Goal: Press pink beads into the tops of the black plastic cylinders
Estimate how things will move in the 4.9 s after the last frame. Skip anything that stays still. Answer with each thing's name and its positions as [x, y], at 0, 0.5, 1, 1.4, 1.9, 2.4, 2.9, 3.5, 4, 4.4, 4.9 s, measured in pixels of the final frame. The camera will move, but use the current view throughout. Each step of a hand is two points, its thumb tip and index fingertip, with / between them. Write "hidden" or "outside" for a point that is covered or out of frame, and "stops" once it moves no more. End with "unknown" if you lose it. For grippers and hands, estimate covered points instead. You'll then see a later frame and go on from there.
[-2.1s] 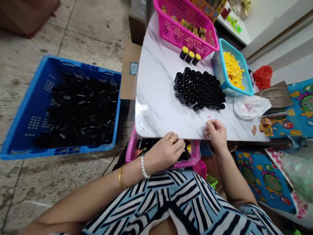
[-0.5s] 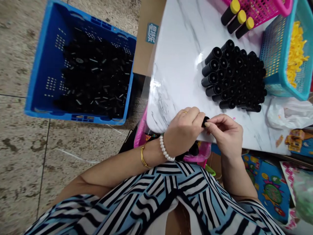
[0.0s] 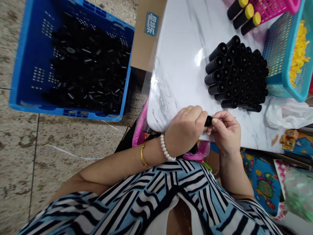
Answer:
black plastic cylinder: [208, 121] [205, 113] [208, 117] [205, 122] [203, 121] [204, 123] [204, 124] [203, 122] [203, 123] hidden hidden
left hand: [208, 123]/[204, 118] [208, 116]/[211, 111] [209, 122]/[211, 112] [208, 130]/[209, 116] [205, 127]/[202, 117] [203, 126]/[202, 119] [205, 126]/[202, 120] [202, 126]/[204, 120] [203, 127]/[204, 120] [199, 140]/[216, 129] [215, 119]/[226, 87]
right hand: [212, 118]/[214, 119] [222, 121]/[221, 121] [223, 127]/[220, 125] [211, 115]/[209, 114] [209, 123]/[210, 123] [205, 123]/[208, 125] [205, 119]/[211, 122] [212, 123]/[212, 123] [205, 121]/[211, 123] [200, 134]/[206, 137] [236, 118]/[237, 113]

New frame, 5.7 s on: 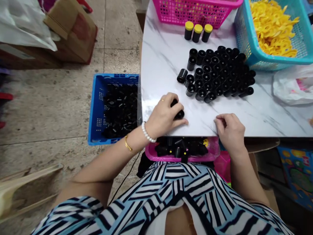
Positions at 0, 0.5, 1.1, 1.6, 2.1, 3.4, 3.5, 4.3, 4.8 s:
black plastic cylinder: [179, 115] [181, 120] [178, 120] [177, 120] hidden [189, 122] stops
black plastic cylinder: [174, 103] [170, 114] [169, 115] [168, 115] hidden [179, 116] stops
left hand: [189, 121]/[183, 109] [189, 126]/[185, 113] [186, 123]/[182, 117] [185, 123]/[182, 118] [190, 115]/[190, 115] [192, 127]/[192, 116] [193, 127]/[191, 116] [192, 125]/[190, 115] [192, 123]/[191, 117]
right hand: [219, 120]/[218, 118] [216, 119]/[218, 119] [183, 120]/[188, 120] [186, 116]/[191, 116] [207, 118]/[208, 118] [215, 105]/[213, 103] [214, 109]/[212, 107] [204, 137]/[206, 126] [196, 124]/[195, 123]

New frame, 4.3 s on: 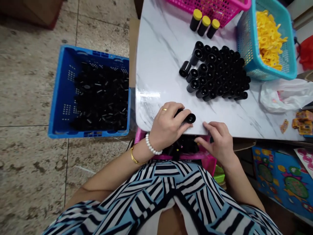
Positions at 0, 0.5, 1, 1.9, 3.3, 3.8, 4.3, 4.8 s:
black plastic cylinder: [190, 118] [191, 119] [191, 118] hidden [188, 119] [185, 119] [183, 119] [184, 122]
black plastic cylinder: [179, 112] [180, 112] [182, 113] [189, 106] [177, 111] [174, 111] [175, 111] hidden
left hand: [191, 122]/[189, 112] [191, 121]/[189, 113] [191, 121]/[188, 115] [206, 111]/[203, 110] [189, 123]/[187, 115] [186, 122]/[184, 113] [184, 119]/[181, 116] [185, 119]/[181, 116]
right hand: [199, 135]/[202, 124] [196, 121]/[195, 121] [193, 117]/[196, 118] [204, 115]/[202, 113] [196, 116]/[195, 112] [196, 128]/[195, 128] [185, 119]/[185, 118] [179, 115]/[186, 113]

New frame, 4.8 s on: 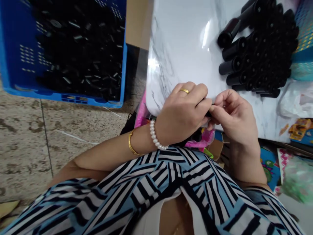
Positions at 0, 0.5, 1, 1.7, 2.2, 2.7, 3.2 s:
black plastic cylinder: [209, 114] [210, 110] [209, 107] [205, 108] [206, 102] [198, 110] hidden
left hand: [213, 110]/[205, 105] [211, 112]/[206, 104] [210, 112]/[208, 102] [209, 113]/[207, 102] [206, 113]/[206, 100] [202, 121]/[202, 109] [199, 137]/[218, 127]
right hand: [208, 105]/[216, 104] [214, 103]/[218, 103] [215, 107]/[217, 104] [215, 108]/[216, 103] [228, 99]/[216, 104] [207, 120]/[210, 110] [245, 94]/[249, 86]

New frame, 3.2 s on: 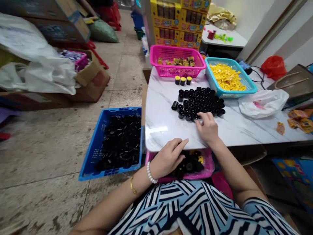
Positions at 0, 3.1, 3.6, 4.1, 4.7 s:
black plastic cylinder: [198, 117] [183, 132] [184, 133] [184, 135] [185, 136]
left hand: [183, 159]/[188, 145] [184, 137]/[182, 130] [184, 137]/[185, 128] [184, 139]/[186, 130] [184, 139]/[186, 131]
right hand: [197, 122]/[197, 117] [252, 104]/[255, 104] unknown

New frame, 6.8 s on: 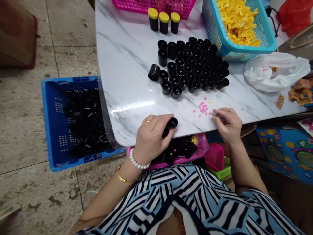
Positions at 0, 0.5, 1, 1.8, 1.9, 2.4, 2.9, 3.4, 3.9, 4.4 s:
black plastic cylinder: [165, 132] [167, 133] hidden hidden hidden hidden hidden [147, 128] [170, 126] [168, 127]
black plastic cylinder: [173, 123] [173, 125] [174, 124] [172, 124] [172, 124] [173, 138] [183, 153] hidden hidden hidden
left hand: [172, 129]/[174, 116] [172, 127]/[173, 118] [173, 128]/[173, 120] [172, 126]/[172, 120] [172, 126]/[172, 121] [172, 139]/[175, 130] [180, 143]/[172, 140] [159, 132]/[159, 115] [174, 128]/[172, 120] [170, 128]/[171, 120]
right hand: [214, 117]/[214, 111] [210, 115]/[212, 115] [182, 125]/[185, 116] [171, 124]/[175, 121] [171, 124]/[176, 120] [174, 136]/[179, 131] [206, 115]/[207, 114] [209, 116]/[210, 117] [182, 122]/[183, 119] [172, 125]/[175, 122]

